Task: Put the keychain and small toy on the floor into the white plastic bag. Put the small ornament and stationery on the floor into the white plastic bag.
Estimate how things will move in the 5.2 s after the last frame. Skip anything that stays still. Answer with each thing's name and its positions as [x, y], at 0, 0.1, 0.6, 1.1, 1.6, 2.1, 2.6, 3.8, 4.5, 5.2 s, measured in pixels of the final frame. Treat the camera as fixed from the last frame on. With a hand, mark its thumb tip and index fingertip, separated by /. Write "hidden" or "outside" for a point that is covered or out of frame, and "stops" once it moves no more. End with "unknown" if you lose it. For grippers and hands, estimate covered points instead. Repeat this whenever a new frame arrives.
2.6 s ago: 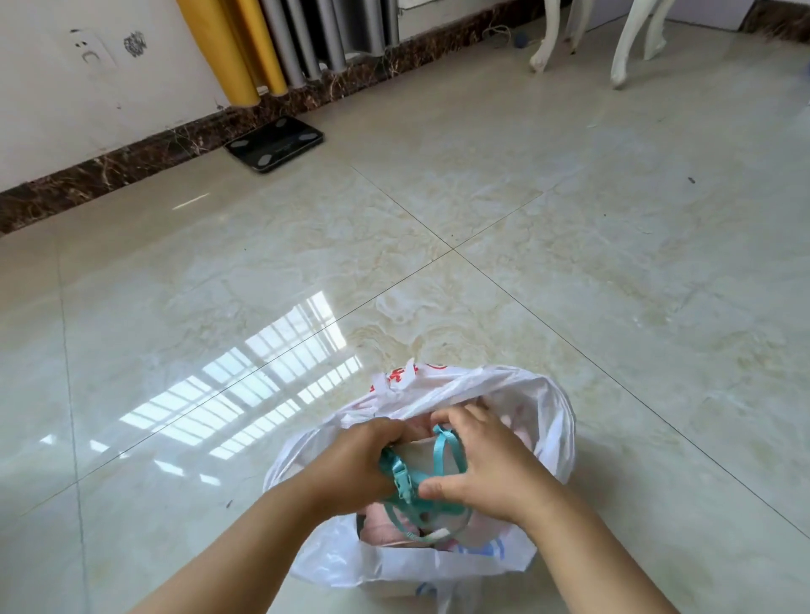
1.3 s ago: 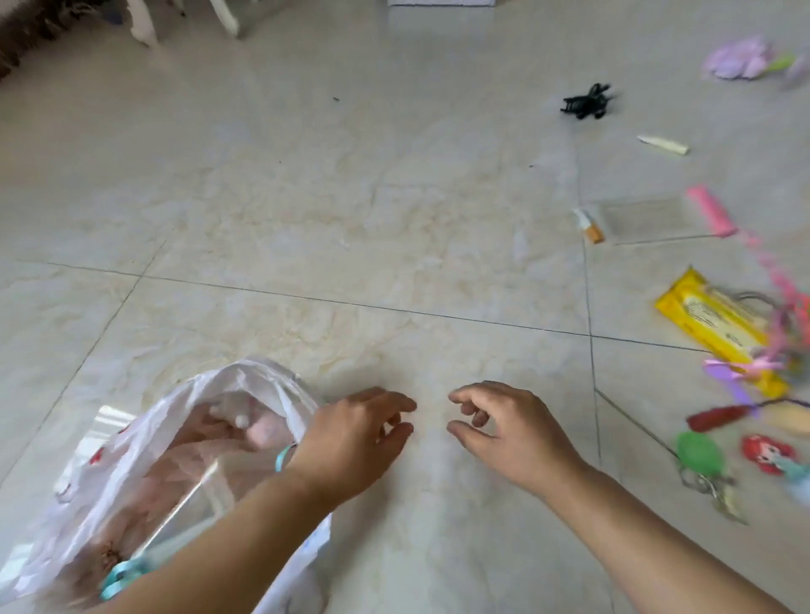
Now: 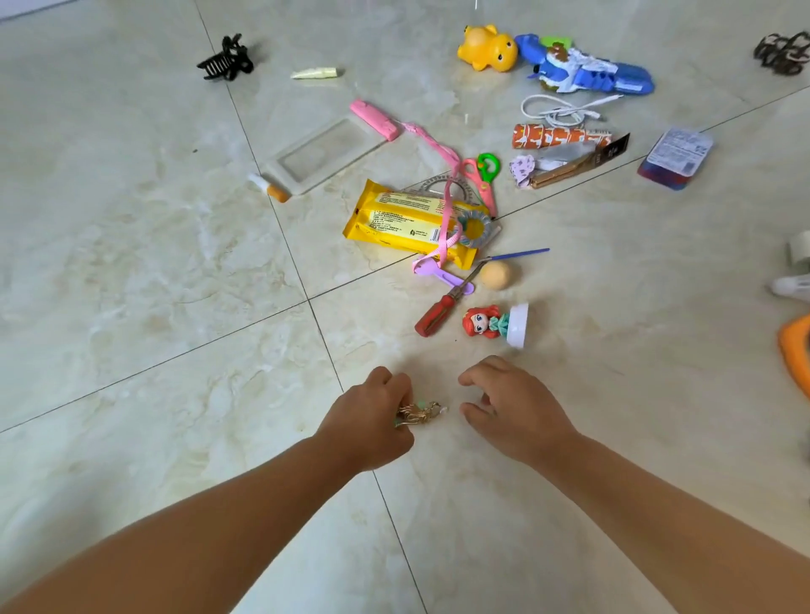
gold hairpin ornament with round green piece: [415, 411] [385, 409] [308, 382] [76, 479] outside outside outside stops
red-handled screwdriver: [443, 308] [443, 308] [417, 344] [221, 429] outside outside outside hidden hidden hidden
red-haired mermaid figurine on white base: [497, 324] [497, 324] [497, 324] [497, 324] [497, 324] [497, 324] [497, 324] [497, 324] [501, 325] [431, 343]
beige egg-shaped makeup sponge: [497, 275] [497, 275] [497, 275] [497, 275] [497, 275] [497, 275] [497, 275] [497, 275] [497, 275] [551, 268]
left hand: [401, 423]/[404, 405] [375, 421]/[376, 405] [320, 397]/[311, 387] [130, 481]/[99, 480] outside outside outside [168, 494]/[192, 464] [504, 339]/[505, 286] [416, 356]/[428, 326]
right hand: [464, 398]/[455, 376] [453, 392]/[444, 370] [438, 355]/[420, 359] [230, 452]/[209, 433] outside outside outside [284, 519]/[272, 488] [546, 371]/[542, 351] [540, 297]/[538, 257]

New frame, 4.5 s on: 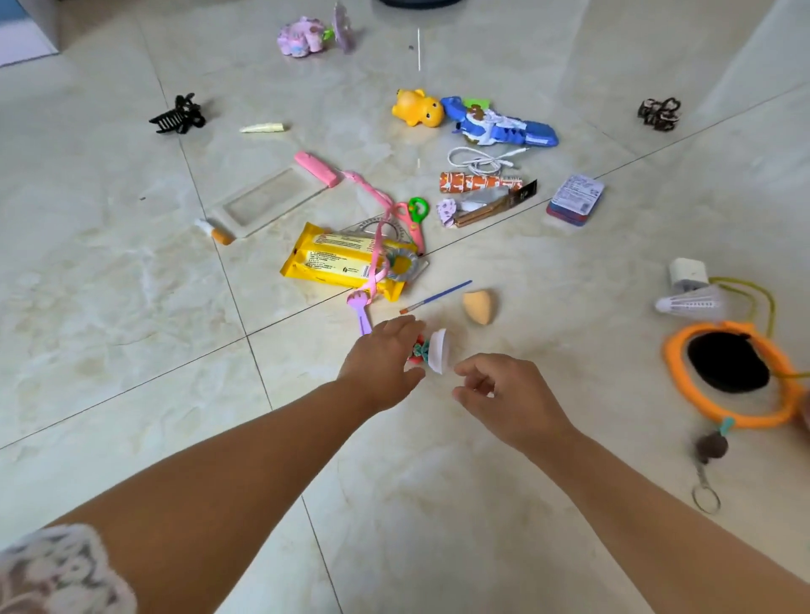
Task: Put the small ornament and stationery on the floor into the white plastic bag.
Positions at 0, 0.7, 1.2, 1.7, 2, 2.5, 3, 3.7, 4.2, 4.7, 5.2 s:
red-haired mermaid figurine on white base: [425, 351] [358, 369] [152, 471] outside outside outside outside outside outside outside [71, 500]
beige egg-shaped makeup sponge: [478, 306] [474, 300] [400, 352] [52, 590] outside outside [93, 462] stops
left hand: [424, 363]/[425, 315] [341, 383]/[353, 355] [136, 492]/[141, 463] outside outside outside outside outside outside outside outside
right hand: [455, 390]/[453, 372] [461, 324]/[458, 288] [365, 374]/[369, 352] outside outside outside outside outside outside outside/[20, 580] [21, 553]/[45, 558]

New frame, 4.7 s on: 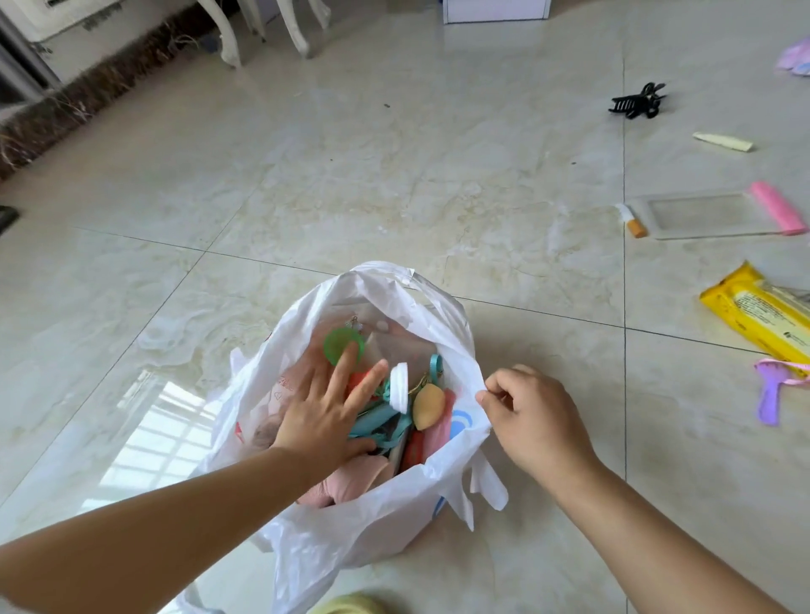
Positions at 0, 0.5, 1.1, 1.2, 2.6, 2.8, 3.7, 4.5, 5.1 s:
white plastic bag: [354, 424] [362, 424] [409, 359] [418, 340] [423, 309] stops
red-haired mermaid figurine on white base: [386, 387] [476, 356] [476, 356] [476, 356] [476, 356] [476, 356] [476, 356] [476, 356] hidden
purple plastic fork: [771, 390] [771, 390] [771, 390] [771, 390] [771, 390] [782, 386] [786, 443] [468, 300] [402, 296]
thin blue paintbrush: outside outside outside outside outside outside [799, 472] [529, 344] [470, 317]
left hand: [377, 463]/[380, 353] [365, 426]/[329, 318] [425, 348]/[426, 254] [438, 330]/[442, 239] [789, 428]/[800, 413] [780, 419]/[774, 404] [765, 442]/[766, 396] [447, 310]/[461, 308] [399, 292]/[410, 284]
right hand: [483, 385]/[493, 401] [493, 384]/[503, 399] [554, 349]/[556, 359] [566, 338]/[566, 347] outside outside outside [568, 349]/[562, 347] [489, 307]/[477, 296]

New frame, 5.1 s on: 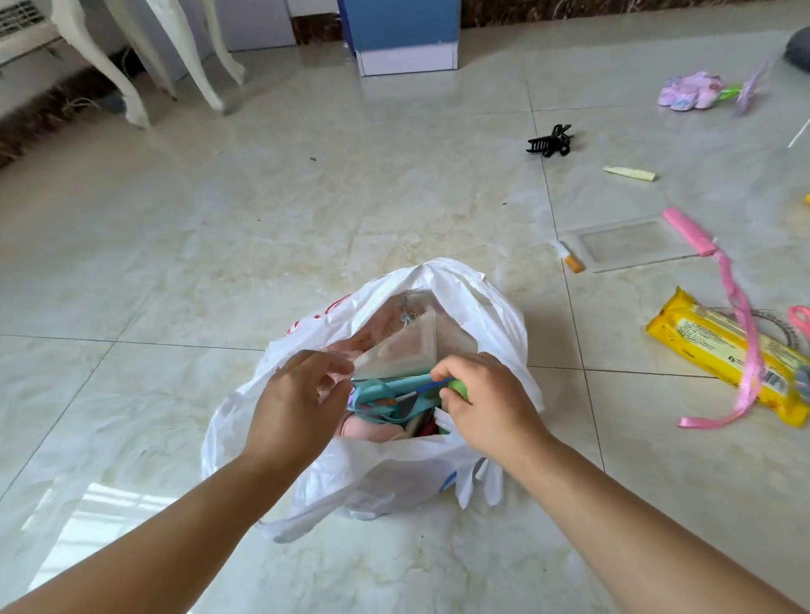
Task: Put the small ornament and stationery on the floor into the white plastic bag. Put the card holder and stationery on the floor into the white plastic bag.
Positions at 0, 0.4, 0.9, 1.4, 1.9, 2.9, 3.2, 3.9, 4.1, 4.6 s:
purple plastic fork: [347, 395] [333, 411] stops
thin blue paintbrush: [428, 387] hidden hidden hidden hidden hidden hidden hidden hidden [502, 301]
clear pouch with pink clasp and strap: [634, 242] [634, 242] [634, 242] [634, 242] [634, 242] [652, 238] [624, 257] [651, 231] [621, 214] [455, 295]
left hand: [343, 383]/[355, 374] [502, 367]/[512, 359] [682, 293]/[688, 286] [679, 270]/[681, 262] [719, 275]/[718, 267] [684, 210]/[673, 211] [656, 266]/[617, 213] [692, 226]/[669, 202] [665, 208]/[639, 177] [494, 291]/[438, 256]
right hand: [447, 384]/[432, 372] [588, 428]/[582, 411] outside outside outside outside outside/[806, 257] [778, 195]/[758, 164] [730, 189]/[716, 106] [553, 254]/[504, 184]

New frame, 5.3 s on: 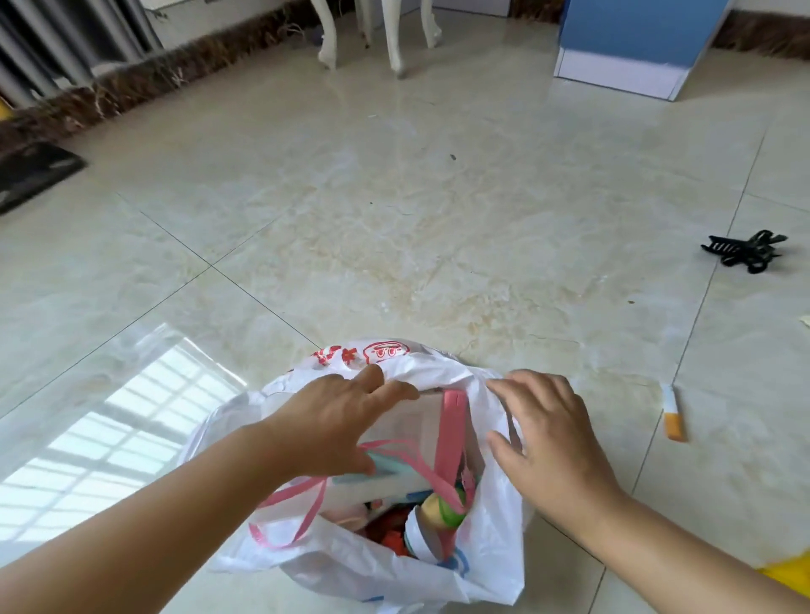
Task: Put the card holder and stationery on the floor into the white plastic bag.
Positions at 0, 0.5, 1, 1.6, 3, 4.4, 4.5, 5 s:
clear pouch with pink clasp and strap: [380, 449] [398, 438] stops
small white and orange cigarette-shaped stick: [672, 411] [672, 411] [672, 411] [672, 411] outside [386, 532] stops
grey scrunchie: hidden hidden hidden hidden outside [446, 540] stops
left hand: [374, 458]/[417, 385] [408, 423]/[409, 387] [372, 393]/[363, 393] [680, 446]/[683, 433] outside [437, 482]/[438, 467] [480, 485]/[478, 469] outside/[757, 585]
right hand: [488, 437]/[485, 388] [489, 429]/[475, 363] [506, 421]/[498, 363] [742, 536]/[709, 491] outside [533, 503]/[517, 470] [558, 524]/[542, 487] outside

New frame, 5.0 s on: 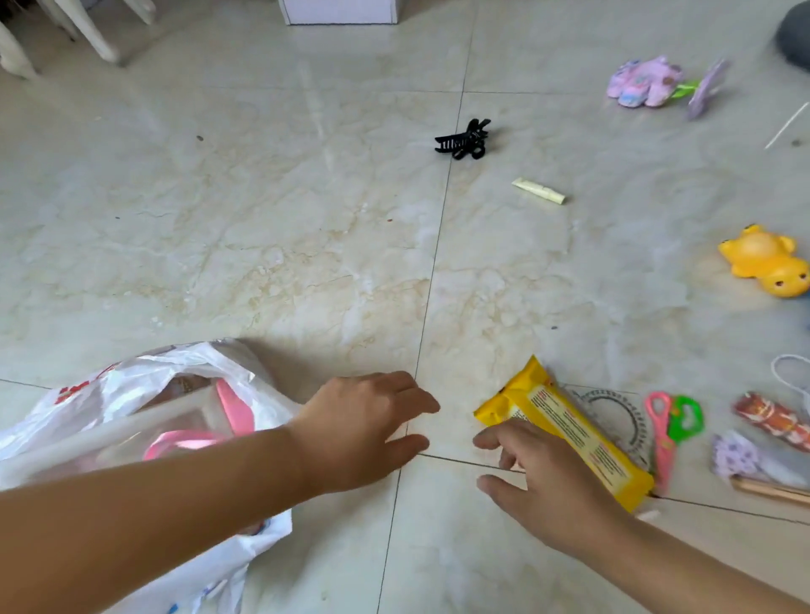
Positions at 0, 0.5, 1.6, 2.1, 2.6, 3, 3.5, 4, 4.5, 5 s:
white plastic bag: [146, 462] [146, 462] [146, 462] [146, 462] [146, 462] [138, 498] [113, 483] [80, 462] [13, 437] [13, 437]
yellow wet wipes pack: [570, 430] [554, 441] [250, 494] [122, 472] [145, 468] [141, 477] [141, 477] [145, 428] [116, 417] [113, 417]
left hand: [430, 438]/[441, 410] [495, 440]/[504, 406] [208, 527]/[242, 431] [105, 503]/[92, 444] [150, 489]/[136, 448] [144, 408]/[151, 387] [132, 408]/[135, 366] [155, 480]/[173, 392] [161, 457]/[163, 400] [56, 488]/[2, 397]
right hand: [471, 477]/[466, 445] [540, 521]/[555, 431] [255, 560]/[226, 410] [261, 480]/[255, 423] [246, 448]/[245, 387] [209, 381]/[176, 342] [224, 386]/[205, 343] [288, 379]/[236, 335] [245, 376]/[190, 333] [231, 399]/[180, 336]

